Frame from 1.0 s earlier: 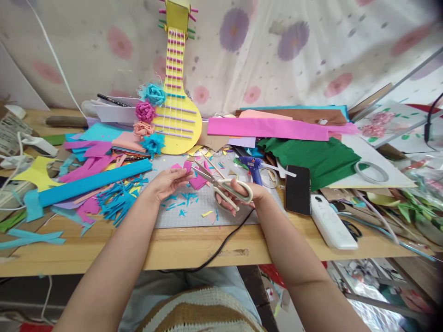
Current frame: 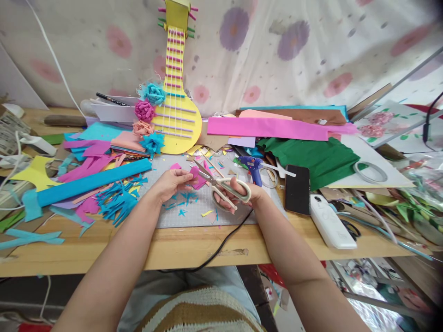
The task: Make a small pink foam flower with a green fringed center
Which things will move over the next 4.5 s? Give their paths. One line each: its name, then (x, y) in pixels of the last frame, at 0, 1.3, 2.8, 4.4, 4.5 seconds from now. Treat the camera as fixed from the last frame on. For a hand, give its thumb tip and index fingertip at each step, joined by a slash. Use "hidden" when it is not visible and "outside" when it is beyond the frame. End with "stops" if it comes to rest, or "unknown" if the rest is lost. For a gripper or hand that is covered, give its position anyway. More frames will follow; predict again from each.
white-handled scissors: (217, 182) (228, 167) (221, 172) stops
small pink foam petal: (195, 172) (171, 161) (163, 179) stops
left hand: (195, 177)/(193, 177) (171, 165)/(169, 163) (166, 185)/(159, 185) (180, 170)/(171, 167) (178, 168)/(169, 167)
right hand: (234, 178)/(219, 203) (244, 163)/(228, 181) (235, 173)/(225, 187) stops

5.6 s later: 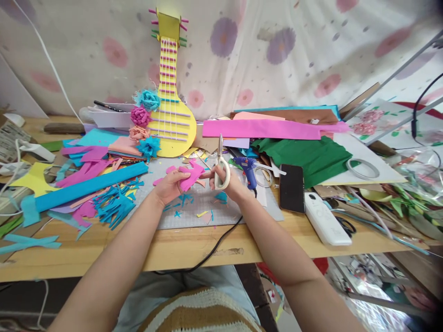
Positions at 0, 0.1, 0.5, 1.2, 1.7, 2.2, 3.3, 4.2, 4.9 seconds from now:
white-handled scissors: (221, 162) (221, 162) (224, 160) (231, 159) (228, 159) (227, 158) (224, 160) (203, 183) (204, 178)
jagged pink foam scrap: (191, 176) (192, 177) (196, 174) (202, 167) (202, 167) (205, 176) (197, 172) (172, 162) (182, 168)
left hand: (192, 174)/(191, 174) (193, 177)/(191, 175) (199, 177)/(190, 178) (204, 178)/(203, 174) (200, 174)/(199, 166) (197, 180)/(198, 177) (203, 175)/(199, 176) (177, 162)/(174, 163) (188, 167)/(186, 168)
right hand: (215, 165)/(210, 175) (213, 166)/(209, 175) (204, 179)/(213, 170) (209, 169)/(219, 167) (208, 171)/(218, 167) (208, 175)/(215, 170) (207, 171)/(216, 169) (208, 190)/(206, 197) (207, 189)/(203, 193)

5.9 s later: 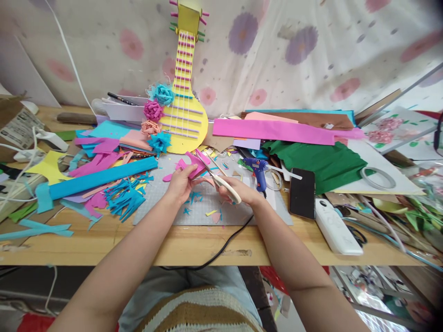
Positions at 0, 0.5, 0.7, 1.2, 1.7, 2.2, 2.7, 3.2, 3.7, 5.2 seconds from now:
white-handled scissors: (215, 177) (216, 178) (217, 179) (219, 180) (223, 181) (227, 182) (226, 165) (223, 166) (225, 165) (218, 183)
jagged pink foam scrap: (195, 165) (195, 165) (194, 166) (192, 167) (192, 169) (192, 169) (203, 174) (206, 177) (205, 170) (188, 161)
left hand: (197, 166)/(197, 166) (197, 167)/(197, 166) (197, 167)/(195, 167) (197, 168)/(195, 168) (197, 172)/(196, 171) (199, 174)/(198, 171) (211, 182)/(210, 180) (213, 189)/(213, 184) (210, 176)/(206, 176) (190, 162)/(193, 159)
right hand: (218, 189)/(218, 191) (219, 191)/(224, 191) (220, 192)/(223, 191) (220, 190)/(221, 191) (224, 192)/(229, 192) (229, 196)/(231, 194) (210, 183)/(220, 177) (208, 184)/(218, 177) (211, 183)/(220, 180) (222, 200)/(223, 199)

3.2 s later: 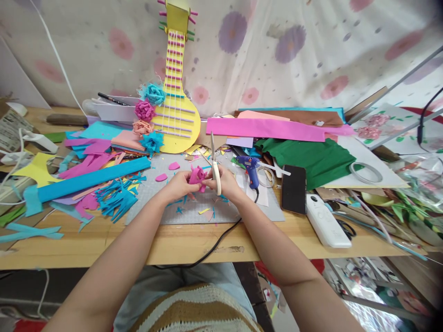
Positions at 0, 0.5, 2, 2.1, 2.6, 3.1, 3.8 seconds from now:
white-handled scissors: (215, 164) (216, 164) (209, 181) (207, 180) stops
jagged pink foam scrap: (198, 176) (197, 169) (179, 160) (180, 162) (181, 164) (181, 165) (185, 164)
left hand: (205, 188)/(205, 183) (201, 174)/(199, 174) (182, 161)/(184, 158) (184, 162)/(187, 158) (188, 162)/(186, 160) (188, 162)/(188, 160) (192, 164)/(190, 162)
right hand: (200, 183)/(210, 176) (202, 182)/(212, 178) (213, 198)/(215, 197) (210, 197)/(211, 196) (211, 192)/(210, 193) stops

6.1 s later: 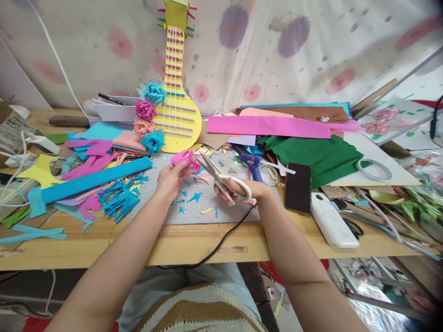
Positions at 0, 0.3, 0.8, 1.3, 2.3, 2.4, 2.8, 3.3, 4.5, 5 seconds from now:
jagged pink foam scrap: (185, 161) (186, 161) (193, 164) (197, 165) (196, 166) (197, 166) (196, 168) (197, 166) (200, 190) (200, 190)
left hand: (186, 162)/(187, 161) (191, 163)/(192, 160) (199, 169)/(198, 166) (202, 172)/(202, 168) (201, 172)/(202, 169) stops
right hand: (230, 179)/(221, 195) (222, 185)/(218, 199) (224, 188)/(223, 199) (219, 192)/(218, 197) stops

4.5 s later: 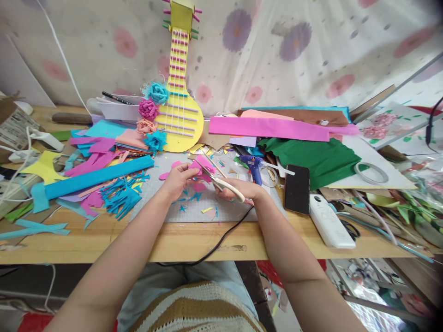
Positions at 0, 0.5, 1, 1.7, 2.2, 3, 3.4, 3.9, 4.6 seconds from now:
white-handled scissors: (217, 181) (216, 178) (216, 181) (219, 173) (217, 166) (227, 159) (226, 159) (226, 159) (218, 172)
small pink foam petal: (197, 169) (198, 168) (196, 170) (199, 172) (203, 178) (210, 174) (209, 173) (209, 174) (209, 181)
left hand: (202, 170)/(200, 171) (203, 172)/(202, 171) (202, 169)/(200, 171) (205, 174)/(204, 175) (213, 191)/(206, 189) (204, 177)/(207, 176) (203, 175)/(207, 167) (206, 173)/(203, 178) (211, 184)/(212, 177)
right hand: (222, 193)/(221, 194) (221, 190)/(222, 190) (217, 193)/(218, 192) (216, 187)/(221, 185) (206, 185)/(213, 178) (219, 166)/(217, 173) (214, 176)/(217, 173) (212, 175)/(220, 171) (216, 184)/(214, 180)

